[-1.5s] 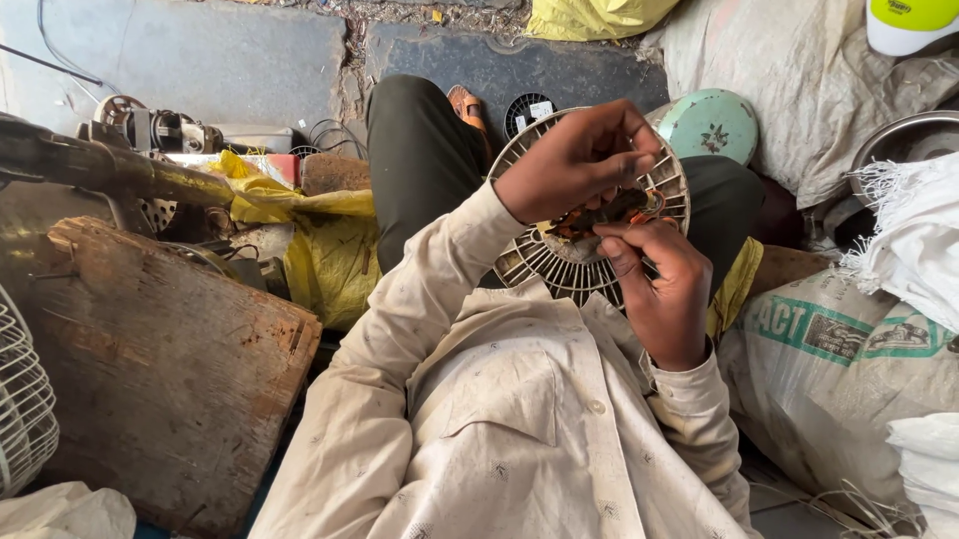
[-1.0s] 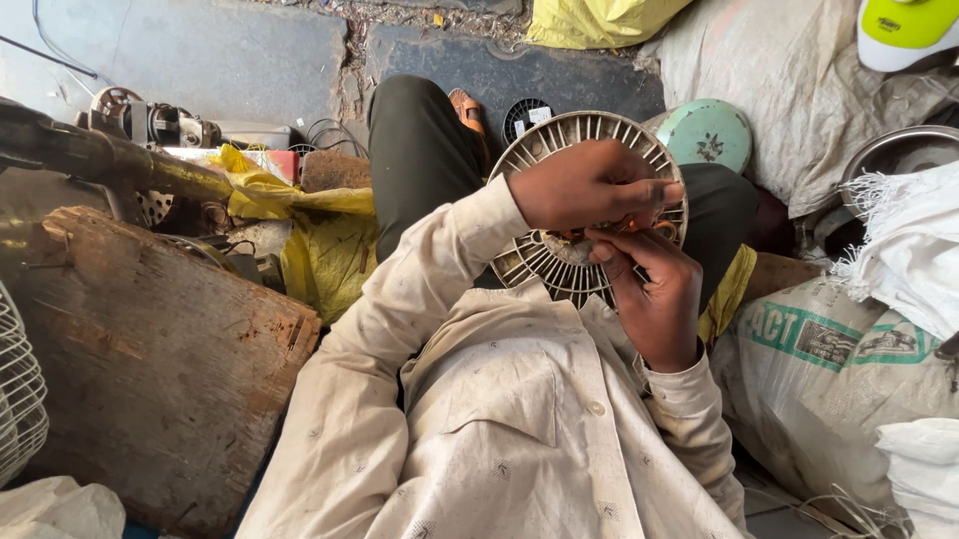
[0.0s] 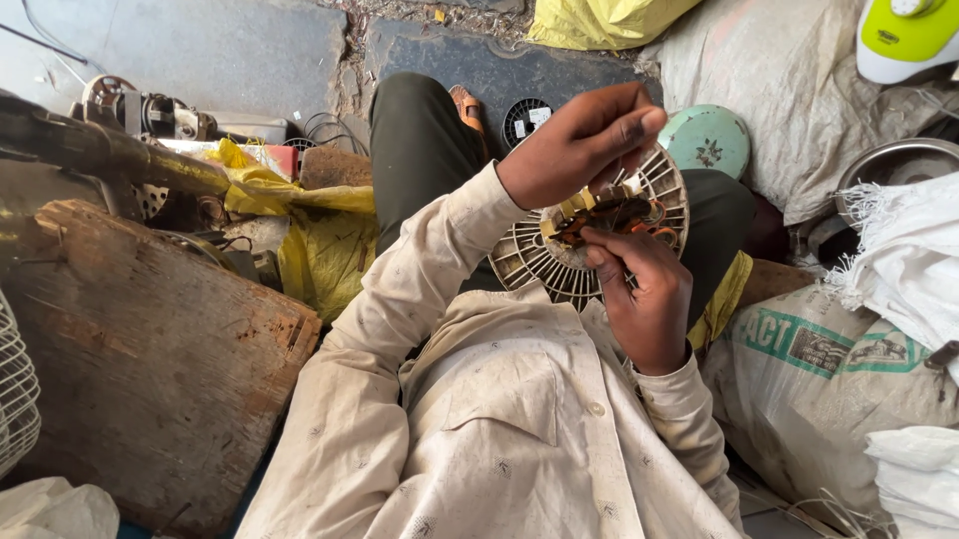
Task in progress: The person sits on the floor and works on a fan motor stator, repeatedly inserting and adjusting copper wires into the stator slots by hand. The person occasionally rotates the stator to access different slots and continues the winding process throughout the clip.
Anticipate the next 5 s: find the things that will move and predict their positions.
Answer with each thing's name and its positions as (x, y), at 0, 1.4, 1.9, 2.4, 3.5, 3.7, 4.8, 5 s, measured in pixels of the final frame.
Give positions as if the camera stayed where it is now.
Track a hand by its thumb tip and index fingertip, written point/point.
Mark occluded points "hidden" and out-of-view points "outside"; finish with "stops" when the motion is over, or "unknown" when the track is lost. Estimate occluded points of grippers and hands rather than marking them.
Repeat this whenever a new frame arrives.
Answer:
fan motor stator with round grille: (599, 219) (593, 194) (596, 194) (595, 194) (589, 192) (589, 200) (595, 207) (600, 207)
left hand: (647, 117)/(635, 145) (639, 9)/(617, 4) (637, 17)/(617, 11) outside (585, 143)/(591, 137) (587, 151)/(590, 149) (602, 164)/(599, 159) (602, 171)/(598, 168)
right hand: (590, 247)/(591, 229) (587, 226)/(595, 205) (571, 259)/(569, 225) (612, 112)/(616, 125) (633, 83)/(616, 104) (653, 102)/(633, 123) (656, 183)/(643, 196) (629, 225)/(623, 231)

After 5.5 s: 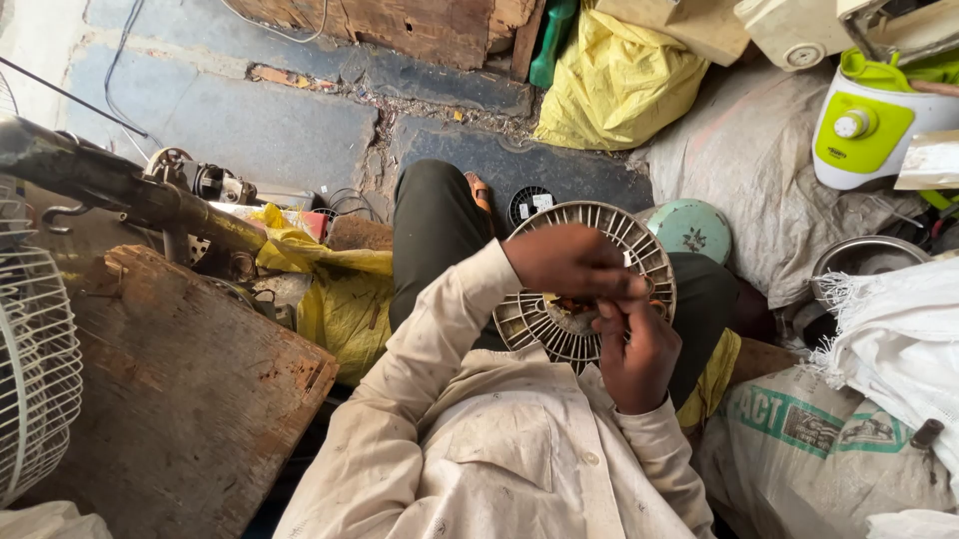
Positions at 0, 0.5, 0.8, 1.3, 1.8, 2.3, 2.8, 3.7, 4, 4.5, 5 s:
fan motor stator with round grille: (587, 304) (598, 301) (600, 297) (597, 287) (591, 285) (588, 287) (592, 290) (595, 287) (594, 310) (597, 313) (596, 292)
left hand: (625, 283)/(613, 281) (620, 291)/(596, 286) (627, 271)/(619, 263) (566, 191)/(559, 198) (618, 128)/(600, 138) (608, 206)/(613, 188) (590, 256)/(582, 262) (623, 244)/(615, 239) (654, 303)/(619, 291) (634, 317)/(616, 298) (640, 240)/(652, 225)
right hand: (607, 303)/(610, 305) (582, 308)/(588, 304) (582, 307)/(588, 307) (589, 311)/(588, 286) (629, 267)/(636, 247) (629, 202)/(612, 211) (655, 226)/(634, 231) (614, 321)/(605, 305) (601, 333)/(588, 311) (590, 329)/(589, 325) (600, 326)/(594, 312)

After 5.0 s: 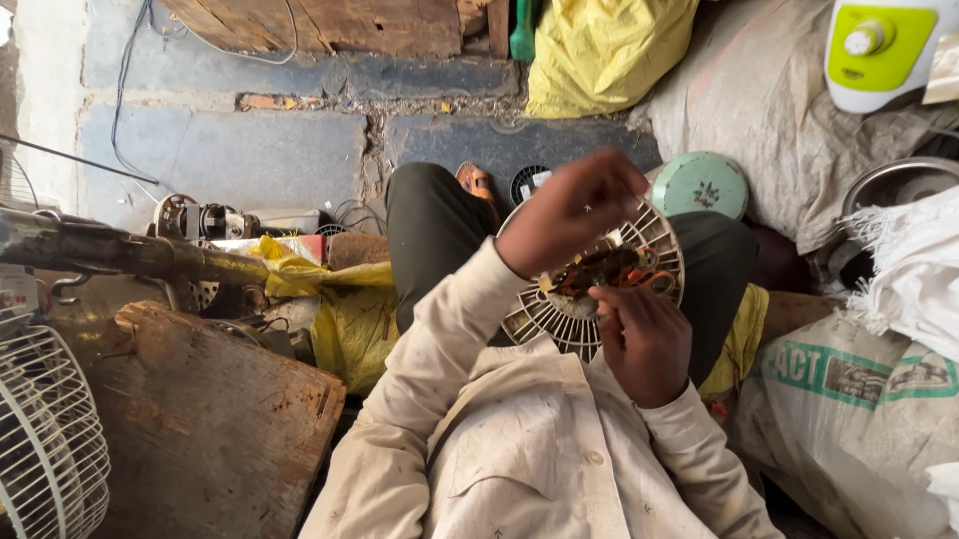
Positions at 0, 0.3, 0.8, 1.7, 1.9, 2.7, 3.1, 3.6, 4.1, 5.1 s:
left hand: (631, 210)/(641, 192) (595, 167)/(601, 160) (699, 186)/(701, 183) (510, 119)/(502, 116) (515, 115)/(507, 112) (623, 21)/(612, 10) (566, 160)/(558, 145) (582, 237)/(581, 243) (581, 240)/(577, 246) (548, 190)/(532, 192)
right hand: (606, 304)/(598, 291) (597, 310)/(597, 298) (592, 313)/(588, 300) (592, 309)/(583, 280) (591, 304)/(587, 276) (594, 202)/(600, 196) (589, 167)/(585, 185) (627, 171)/(615, 187) (621, 282)/(619, 288) (590, 285)/(591, 278)

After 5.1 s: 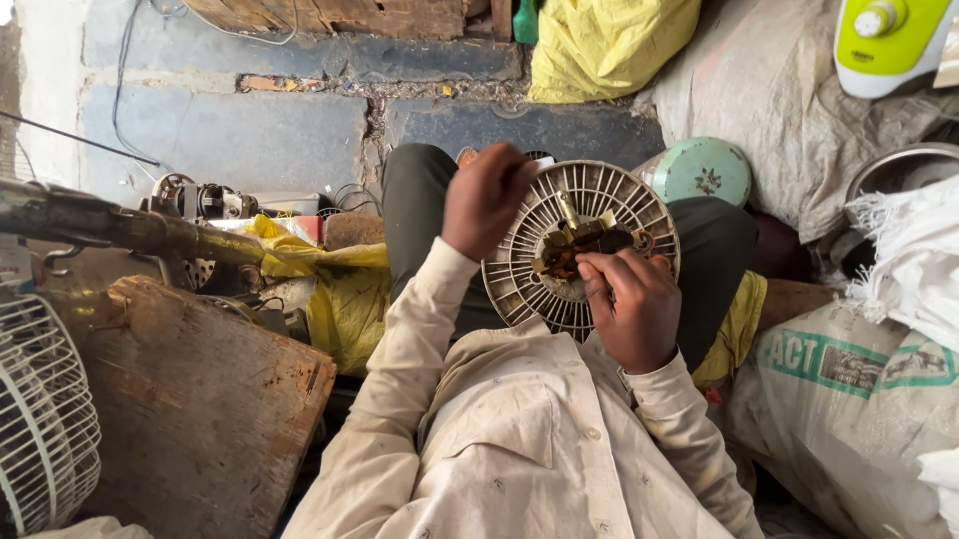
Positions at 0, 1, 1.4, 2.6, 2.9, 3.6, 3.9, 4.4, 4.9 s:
fan motor stator with round grille: (587, 246) (581, 250) (585, 254) (611, 229) (608, 224) (598, 229) (584, 219) (579, 222) (588, 210)
left hand: (543, 171)/(527, 172) (654, 65)/(634, 68) (576, 200)/(573, 211) (615, 188)/(629, 185) (613, 188)/(632, 174) (596, 189)/(599, 195) (570, 164)/(572, 190) (553, 160)/(557, 192) (575, 151)/(584, 178)
right hand: (584, 267)/(585, 259) (584, 169)/(577, 176) (626, 176)/(607, 178) (653, 241)/(642, 231) (633, 240)/(627, 228) (603, 254)/(600, 240) (589, 252)/(586, 233) (576, 256)/(573, 237) (585, 249)/(584, 235)

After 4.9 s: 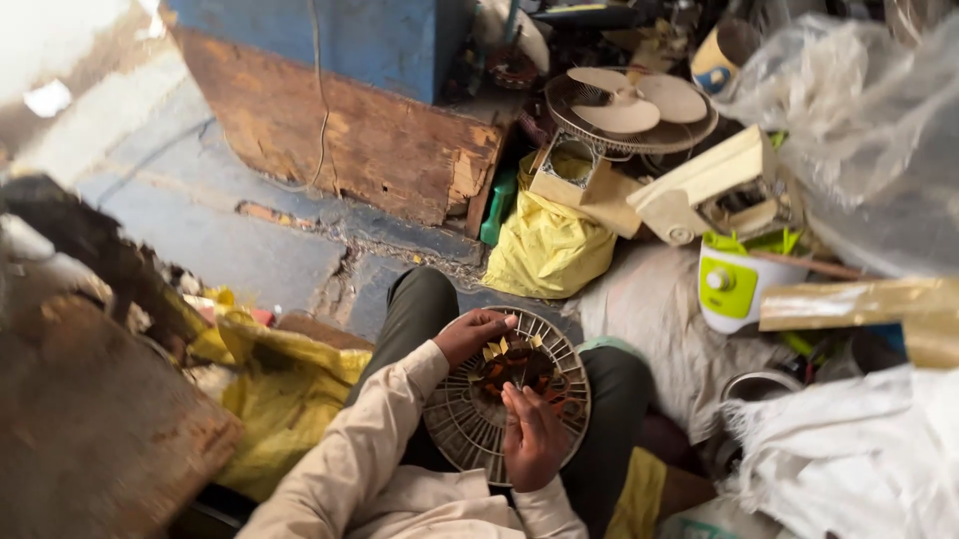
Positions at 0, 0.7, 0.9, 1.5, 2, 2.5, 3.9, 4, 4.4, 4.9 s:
fan motor stator with round grille: (515, 368) (528, 366) (531, 369) (524, 370) (530, 372) (530, 377) (533, 392) (529, 394) (520, 395) (519, 392)
left hand: (512, 319)/(516, 345) (538, 314)/(540, 341) (539, 311)/(538, 344) (528, 320)/(529, 350) (528, 314)/(529, 349) (533, 324)/(528, 351) (528, 346)/(537, 366) (524, 350)/(525, 371) (509, 351)/(497, 374) (508, 349)/(506, 370)
right hand: (508, 400)/(510, 385) (533, 390)/(531, 374) (536, 393)/(535, 378) (550, 392)/(546, 382) (652, 374)/(635, 368) (678, 312)/(653, 311) (608, 379)/(599, 373) (604, 399)/(594, 393) (557, 414)/(554, 416) (555, 412)/(553, 415)

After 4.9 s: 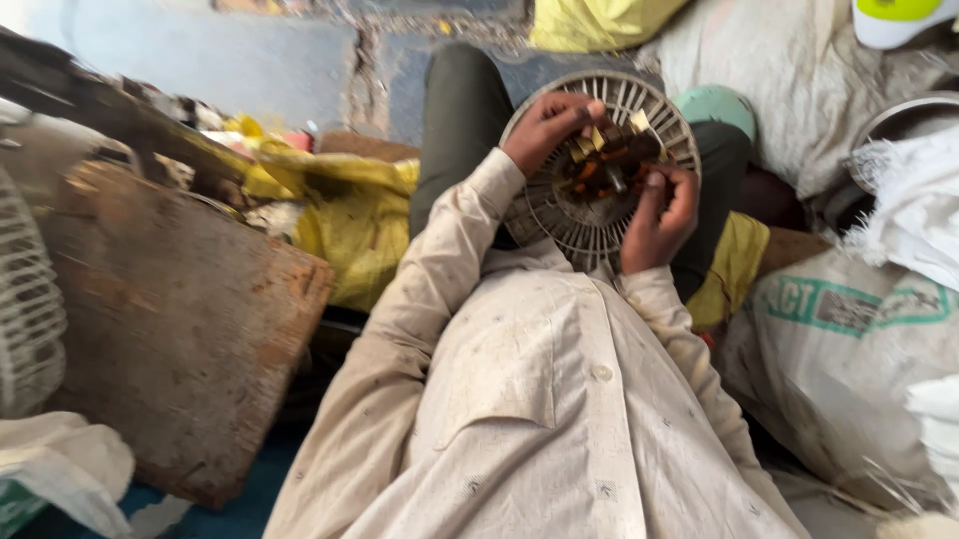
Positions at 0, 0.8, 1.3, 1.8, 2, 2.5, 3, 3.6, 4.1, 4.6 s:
left hand: (595, 107)/(592, 134) (586, 108)/(598, 131) (596, 106)/(605, 128) (597, 106)/(606, 125) (597, 102)/(606, 123) (602, 98)/(606, 128) (600, 105)/(609, 135) (607, 132)/(609, 143) (621, 134)/(611, 142) (612, 142)/(611, 142)
right hand: (658, 174)/(654, 178) (651, 175)/(649, 180) (655, 174)/(652, 178) (653, 171)/(651, 174) (654, 169)/(651, 173) (655, 170)/(654, 173) (674, 92)/(656, 125) (670, 76)/(657, 102) (671, 73)/(657, 102) (644, 163)/(643, 177)

